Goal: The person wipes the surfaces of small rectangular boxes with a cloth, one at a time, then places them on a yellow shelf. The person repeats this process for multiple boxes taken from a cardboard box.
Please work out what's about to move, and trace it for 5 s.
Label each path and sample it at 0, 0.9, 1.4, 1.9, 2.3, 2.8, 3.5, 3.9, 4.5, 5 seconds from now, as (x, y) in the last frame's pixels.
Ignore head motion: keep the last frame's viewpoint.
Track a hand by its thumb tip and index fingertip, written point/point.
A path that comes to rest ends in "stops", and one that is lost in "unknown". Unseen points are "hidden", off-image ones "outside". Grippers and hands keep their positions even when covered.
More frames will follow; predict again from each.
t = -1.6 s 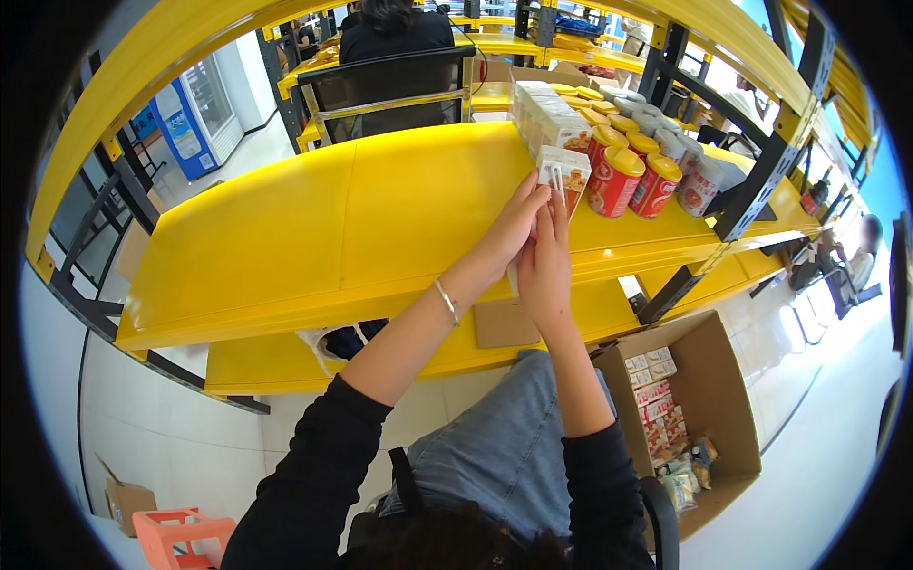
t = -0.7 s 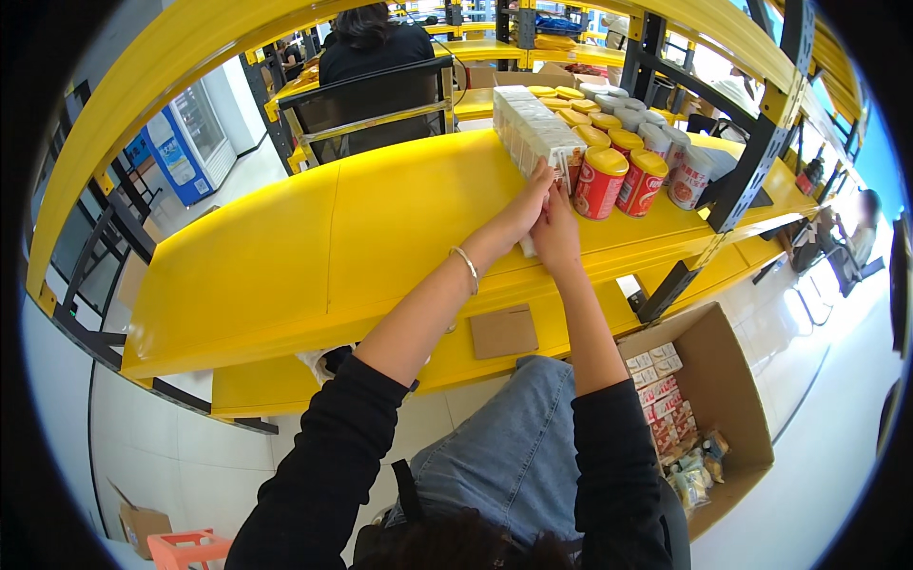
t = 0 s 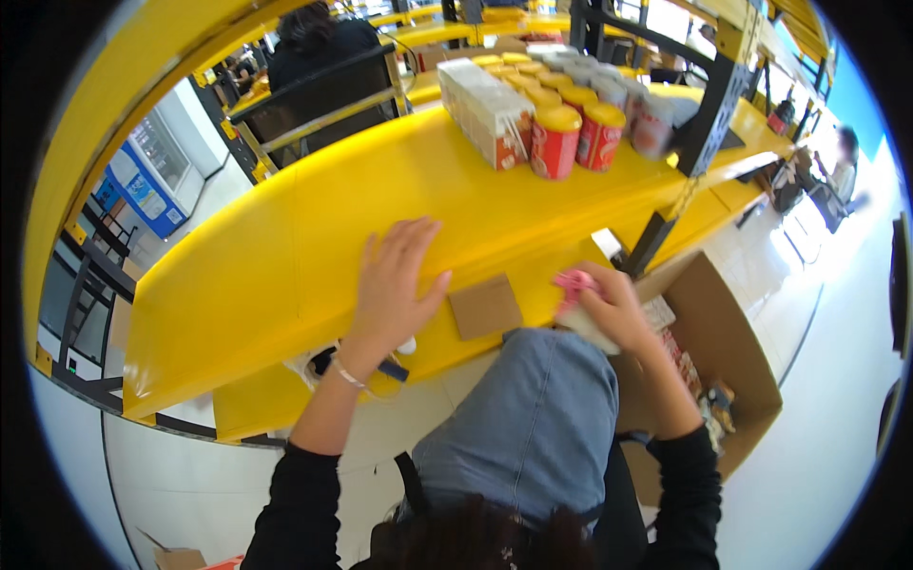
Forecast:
pink and white cloth: (581, 306) (681, 485) (678, 488) (663, 472) (639, 435) (638, 431) (668, 403) (645, 433) (616, 464) (612, 457)
left hand: (442, 278)/(433, 222) (368, 305)/(375, 267) (377, 338)/(380, 314) (409, 454)/(403, 452) (408, 433)/(404, 436) (334, 508)/(326, 506) (583, 347)/(589, 339) (648, 385)/(647, 384) (640, 416)/(639, 410) (621, 430)/(626, 424)
right hand: (579, 288)/(563, 277) (668, 493)/(676, 477) (661, 496)/(676, 477) (649, 470)/(648, 471) (626, 439)/(627, 435) (629, 433)/(627, 431) (667, 389)/(660, 392) (627, 429)/(633, 423) (616, 447)/(633, 442) (610, 443)/(630, 437)

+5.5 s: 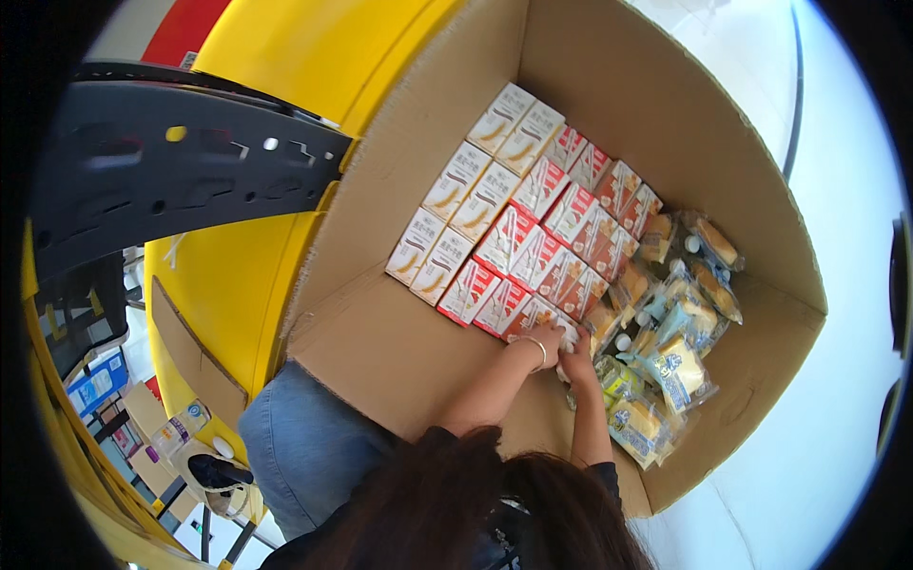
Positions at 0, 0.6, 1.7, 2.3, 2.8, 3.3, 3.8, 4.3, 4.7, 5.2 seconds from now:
white and brown milk carton: (564, 335) (576, 284) hidden hidden (123, 542) hidden hidden hidden hidden hidden
pink and white cloth: (565, 370) hidden hidden hidden hidden (145, 539) (156, 554) (129, 551) hidden hidden
left hand: (549, 358)/(556, 334) (583, 295)/(573, 262) unknown
right hand: (551, 345)/(574, 323) (572, 306)/(599, 267) unknown

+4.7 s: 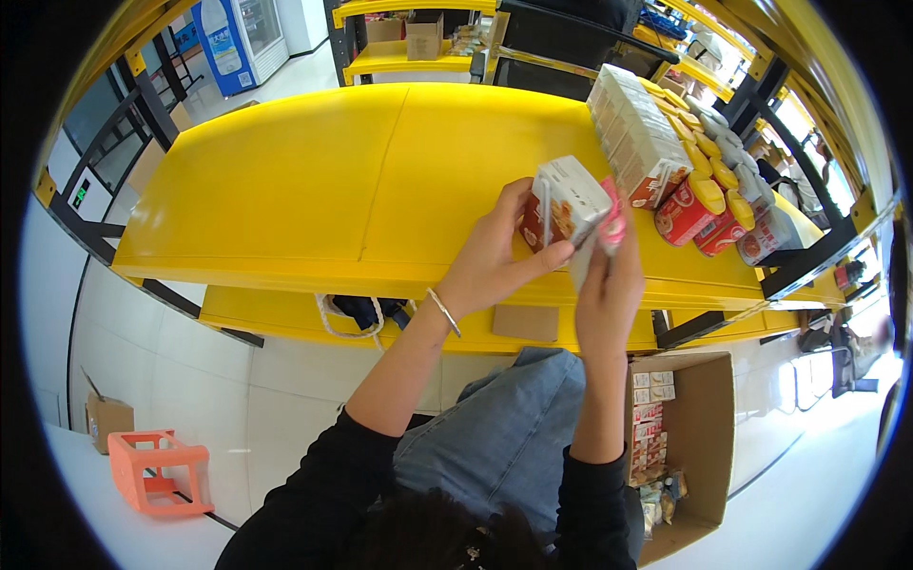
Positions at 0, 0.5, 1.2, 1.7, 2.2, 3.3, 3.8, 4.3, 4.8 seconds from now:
white and brown milk carton: (562, 208) (549, 227) (472, 184) (473, 181) (539, 205) (671, 200) stops
pink and white cloth: (603, 228) (587, 189) (528, 225) (567, 230) (508, 271) hidden hidden (704, 349) (634, 484)
left hand: (567, 247)/(544, 181) (564, 261)/(552, 198) (471, 170)/(477, 151) (518, 180)/(455, 144) (496, 190)/(514, 165) (655, 228)/(639, 182) (663, 221)/(641, 176) (602, 195)/(595, 163) (668, 423)/(670, 423)
right hand: (601, 248)/(608, 201) (601, 195)/(588, 167) (530, 216)/(525, 196) (573, 208)/(558, 196) (512, 276)/(523, 234) (618, 248)/(644, 209) (622, 242)/(632, 210) (721, 339)/(719, 312) (648, 473)/(638, 471)

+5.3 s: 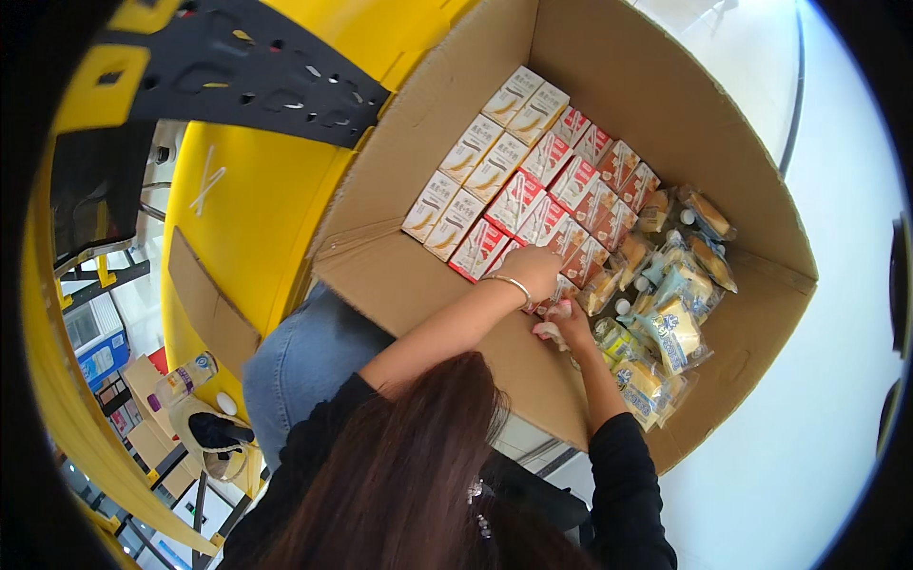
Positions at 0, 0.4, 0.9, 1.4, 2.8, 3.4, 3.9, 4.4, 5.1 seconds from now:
white and brown milk carton: (539, 292) (551, 287) (555, 280) (551, 278) (133, 531) (106, 496) (116, 490) (113, 500) (112, 492)
pink and white cloth: (552, 326) (529, 330) (543, 334) (569, 314) (143, 565) (114, 507) hidden (157, 526) (123, 507)
left hand: (545, 277)/(549, 268) (553, 302)/(557, 263) (542, 312)/(549, 285) (547, 268)/(563, 243) (144, 538)/(117, 501) (115, 503)/(93, 479) (121, 498)/(99, 467) (121, 510)/(103, 475) (124, 499)/(107, 478)
right hand: (551, 313)/(560, 293) (528, 303)/(547, 289) (537, 306)/(551, 292) (562, 282)/(558, 271) unknown

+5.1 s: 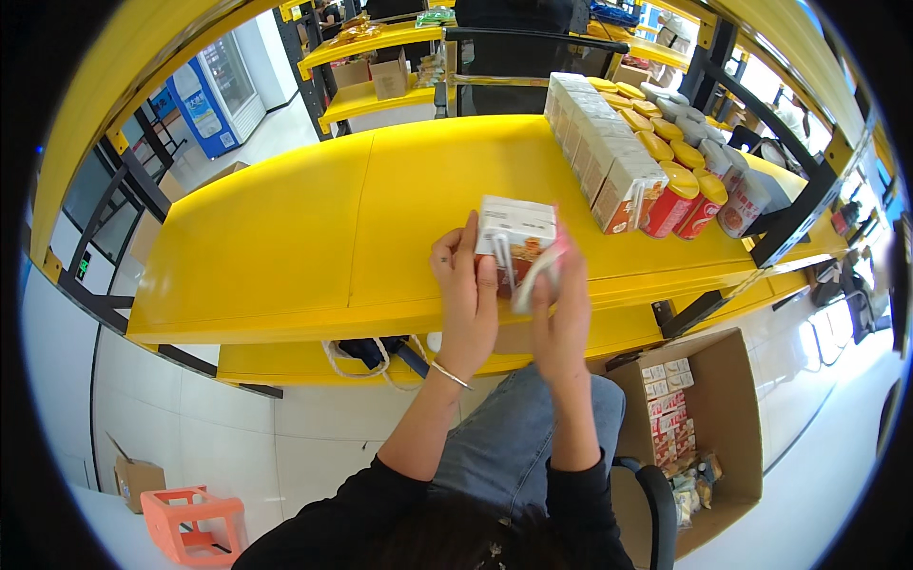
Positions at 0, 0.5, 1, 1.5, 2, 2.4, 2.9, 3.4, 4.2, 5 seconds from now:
white and brown milk carton: (514, 245) (491, 234) (503, 258) (484, 257) (559, 239) (591, 234) (641, 227) (653, 210) (652, 228) (652, 228)
pink and white cloth: (541, 274) (536, 246) (544, 225) (525, 312) (552, 340) (564, 325) (610, 288) (615, 260) (750, 419) (602, 507)
left hand: (487, 258)/(474, 222) (499, 263)/(452, 215) (493, 270)/(486, 237) (448, 255)/(464, 227) (592, 256)/(549, 202) (611, 241)/(572, 202) (623, 257)/(615, 217) (633, 265)/(624, 222) (629, 287)/(638, 235) (663, 423)/(671, 416)
right hand: (544, 274)/(560, 229) (545, 264)/(543, 218) (554, 251)/(538, 209) (528, 315)/(529, 278) (567, 344)/(567, 301) (581, 337)/(596, 280) (619, 299)/(644, 247) (619, 261)/(640, 234) (765, 409)/(757, 401) (612, 489)/(608, 490)

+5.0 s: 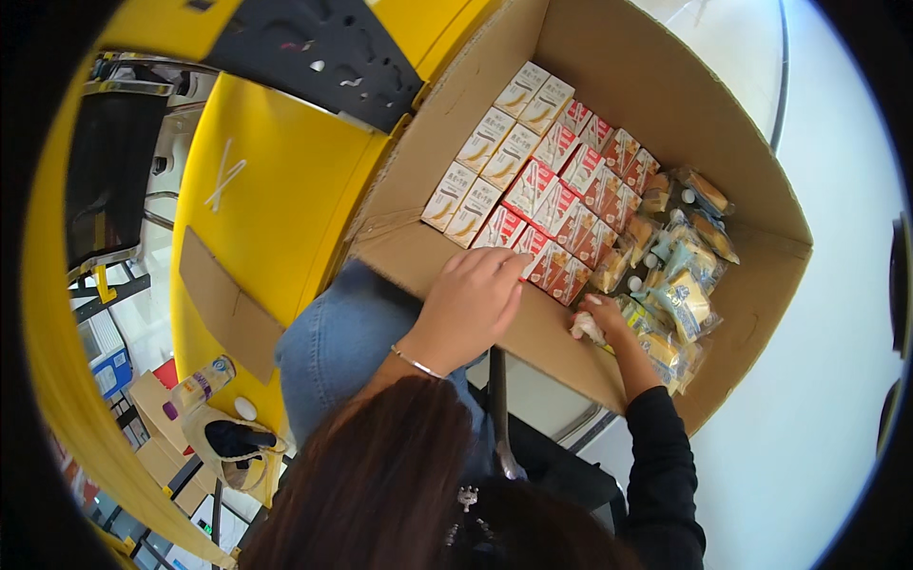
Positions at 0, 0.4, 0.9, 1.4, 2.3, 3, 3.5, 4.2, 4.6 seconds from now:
white and brown milk carton: (571, 282) (571, 282) (566, 287) (566, 289) (585, 193) (229, 500) (149, 514) (134, 470) (132, 486)
pink and white cloth: (586, 326) (566, 320) (552, 319) (556, 327) (573, 295) outside outside (131, 540) (160, 515)
left hand: (518, 290)/(529, 259) (562, 279)/(561, 265) (553, 291)/(551, 275) (565, 300)/(554, 285) (557, 279)/(582, 219) (275, 562)/outside (165, 546)/(133, 523) (147, 501)/(120, 485) (147, 528)/(122, 490)
right hand: (582, 297)/(581, 295) (564, 298)/(564, 294) (559, 294)/(569, 288) (559, 298)/(557, 290) (565, 252)/(592, 202) outside/(206, 550) (158, 559)/(131, 552) (120, 535)/(115, 527) (153, 507)/(116, 498)

